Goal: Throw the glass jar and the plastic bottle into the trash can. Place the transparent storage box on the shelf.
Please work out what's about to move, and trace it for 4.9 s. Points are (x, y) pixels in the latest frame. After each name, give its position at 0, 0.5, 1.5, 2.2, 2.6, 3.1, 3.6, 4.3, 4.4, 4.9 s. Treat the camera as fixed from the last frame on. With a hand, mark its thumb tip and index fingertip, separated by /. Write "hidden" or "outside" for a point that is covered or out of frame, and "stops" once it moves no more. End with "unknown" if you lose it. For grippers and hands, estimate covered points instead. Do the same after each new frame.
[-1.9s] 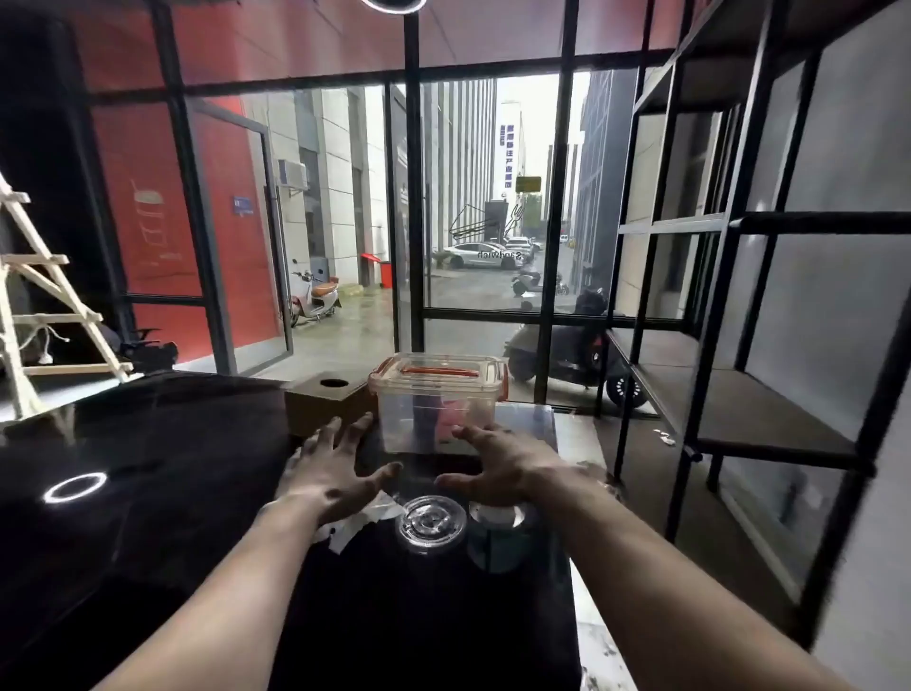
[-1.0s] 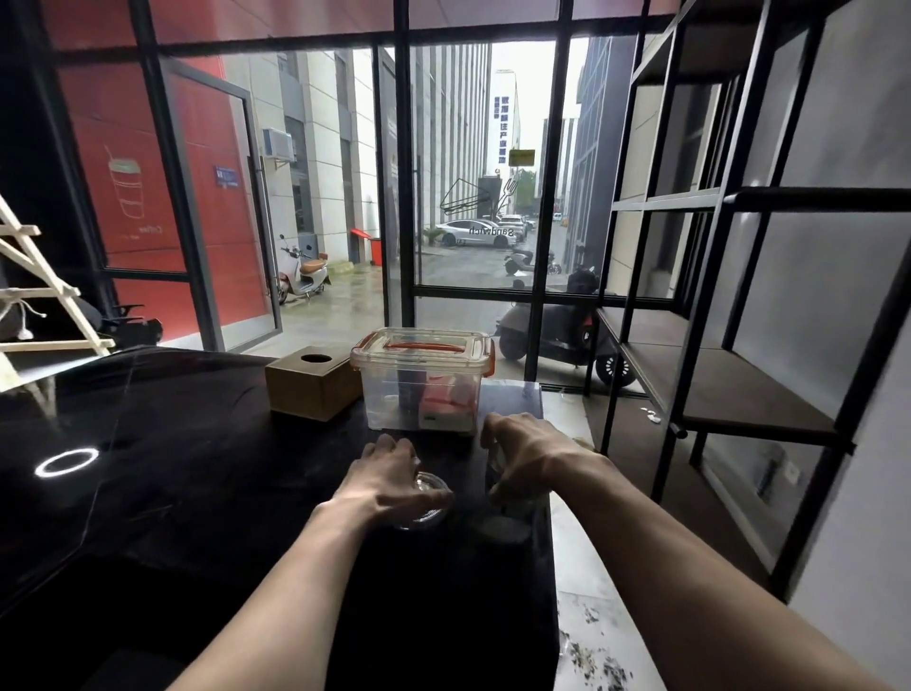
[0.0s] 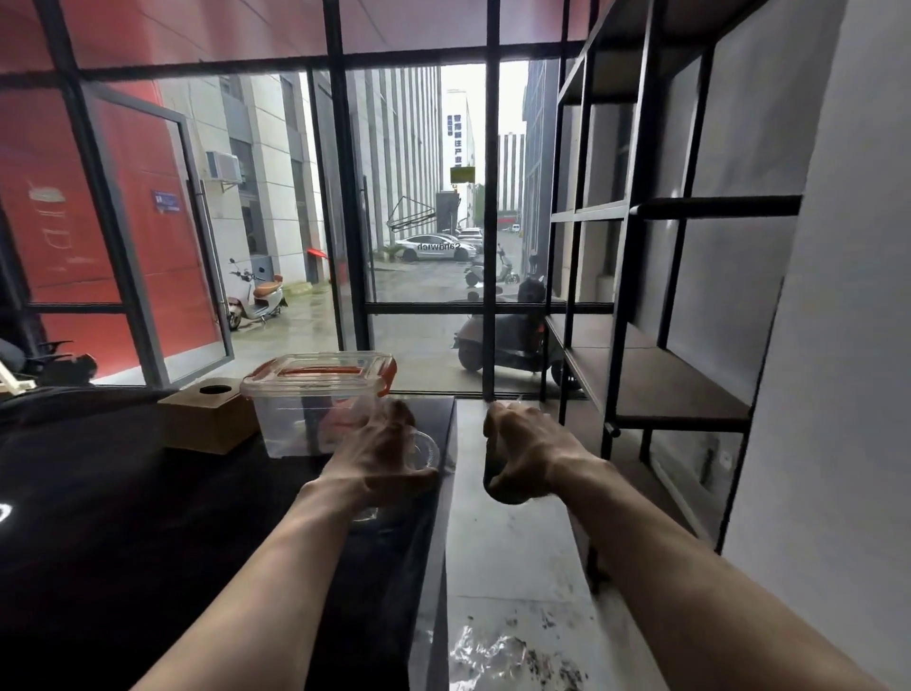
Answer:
clear round plastic lid: (416, 454) (531, 462) (506, 654) outside hidden hidden hidden hidden hidden hidden
crumpled white tissue: hidden hidden (508, 672) outside hidden hidden hidden hidden hidden hidden
small glass jar: (504, 467) (587, 477) (556, 657) outside outside hidden hidden hidden hidden hidden
left hand: (435, 476)/(410, 420) (544, 488)/(526, 433) (528, 662)/(492, 643) outside outside outside/(493, 676) (585, 610)/(552, 563) (487, 517)/(463, 474) (436, 487)/(411, 440) (247, 369)/(220, 368)
right hand: (497, 474)/(488, 435) (583, 496)/(581, 457) (560, 671)/(549, 640) outside outside outside/(550, 682) (606, 609)/(595, 570) (519, 522)/(515, 477) (480, 495)/(476, 457) (364, 357)/(394, 366)

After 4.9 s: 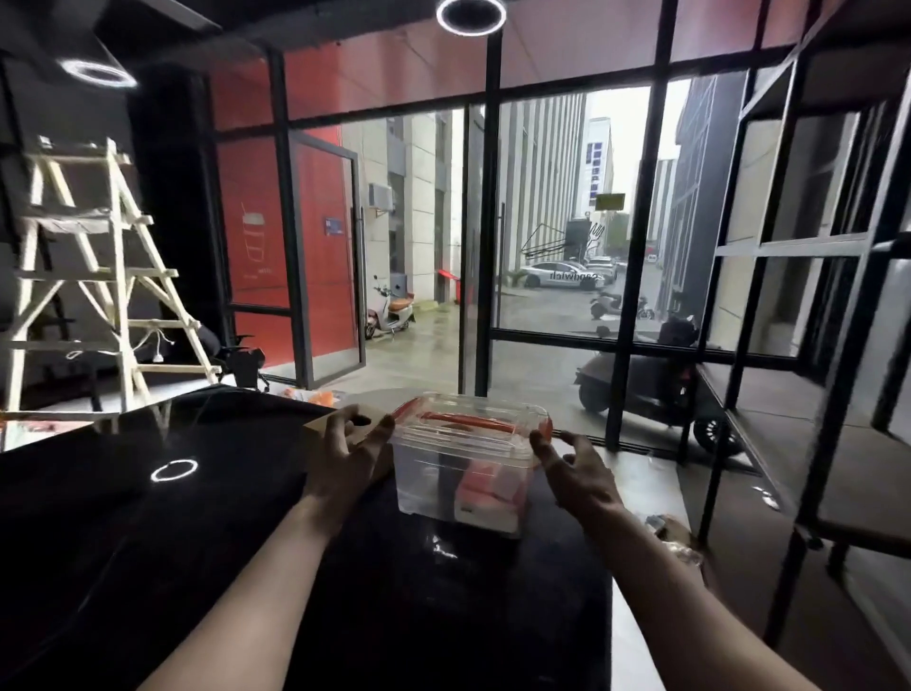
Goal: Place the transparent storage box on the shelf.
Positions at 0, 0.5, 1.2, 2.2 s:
transparent storage box with orange handle: (467, 463) (469, 460) (675, 561) outside
left hand: (395, 418)/(366, 407) (418, 408)/(415, 407) (600, 476)/(583, 449) outside
right hand: (527, 423)/(554, 431) (508, 421)/(548, 426) (809, 545)/(838, 532) outside

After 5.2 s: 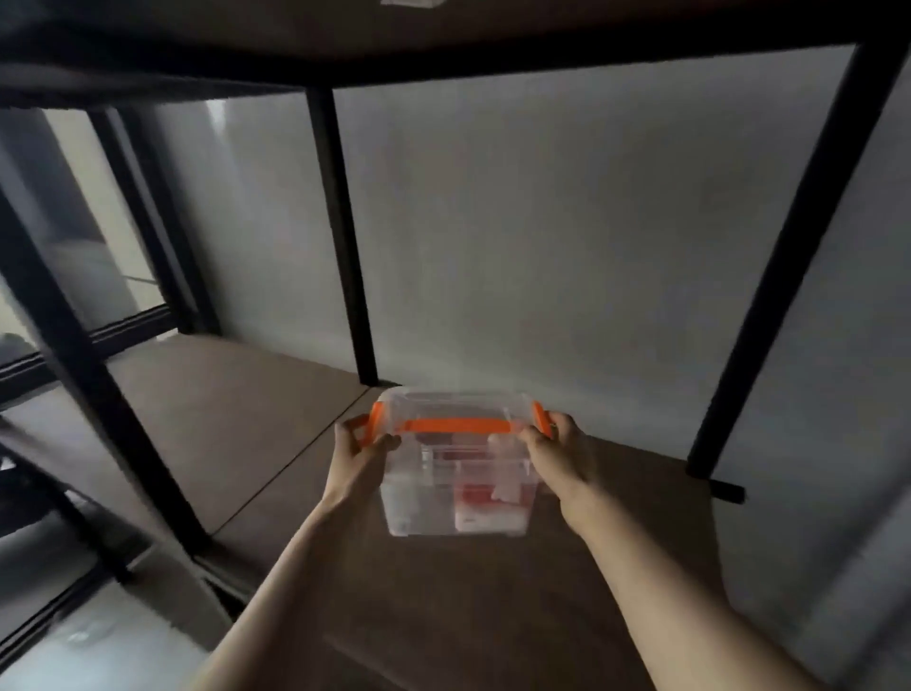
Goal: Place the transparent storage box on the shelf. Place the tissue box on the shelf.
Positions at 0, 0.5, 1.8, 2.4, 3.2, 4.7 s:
transparent storage box with orange handle: (458, 462) (542, 502) (548, 620) stops
left hand: (392, 440)/(377, 426) (483, 475)/(470, 450) (495, 600)/(486, 527) outside/(551, 658) unknown
right hand: (525, 429)/(536, 420) (614, 486)/(626, 480) (558, 612)/(607, 561) outside unknown

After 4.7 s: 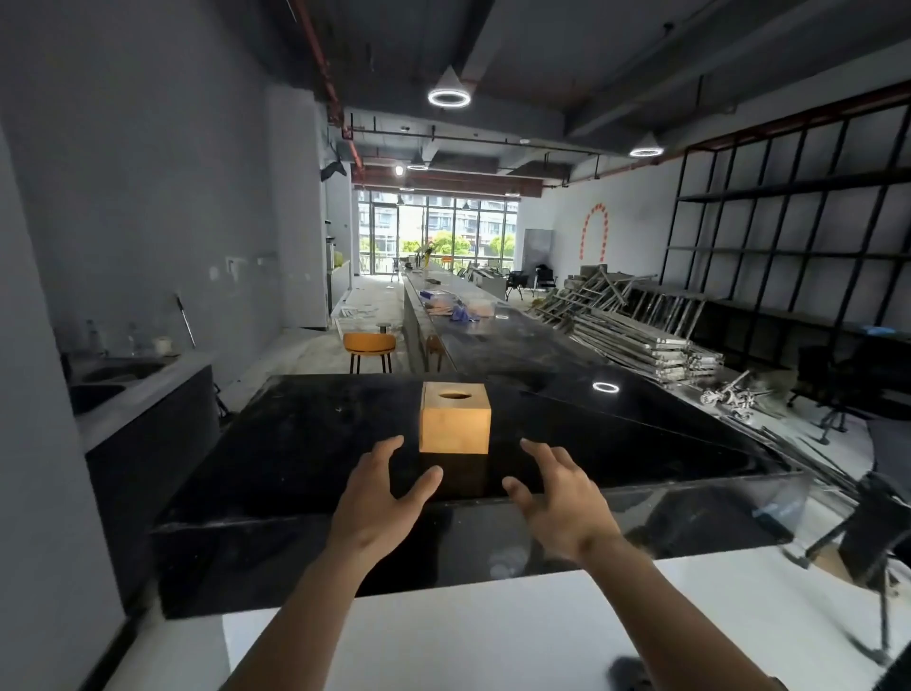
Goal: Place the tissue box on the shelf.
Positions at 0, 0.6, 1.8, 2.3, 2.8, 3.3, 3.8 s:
wooden tissue box: (455, 417) (454, 415) (86, 608) hidden hidden hidden hidden
left hand: (440, 467)/(404, 432) (423, 383)/(396, 386) (4, 630)/outside unknown
right hand: (506, 478)/(523, 435) (488, 387)/(504, 394) (161, 540)/(156, 518) unknown

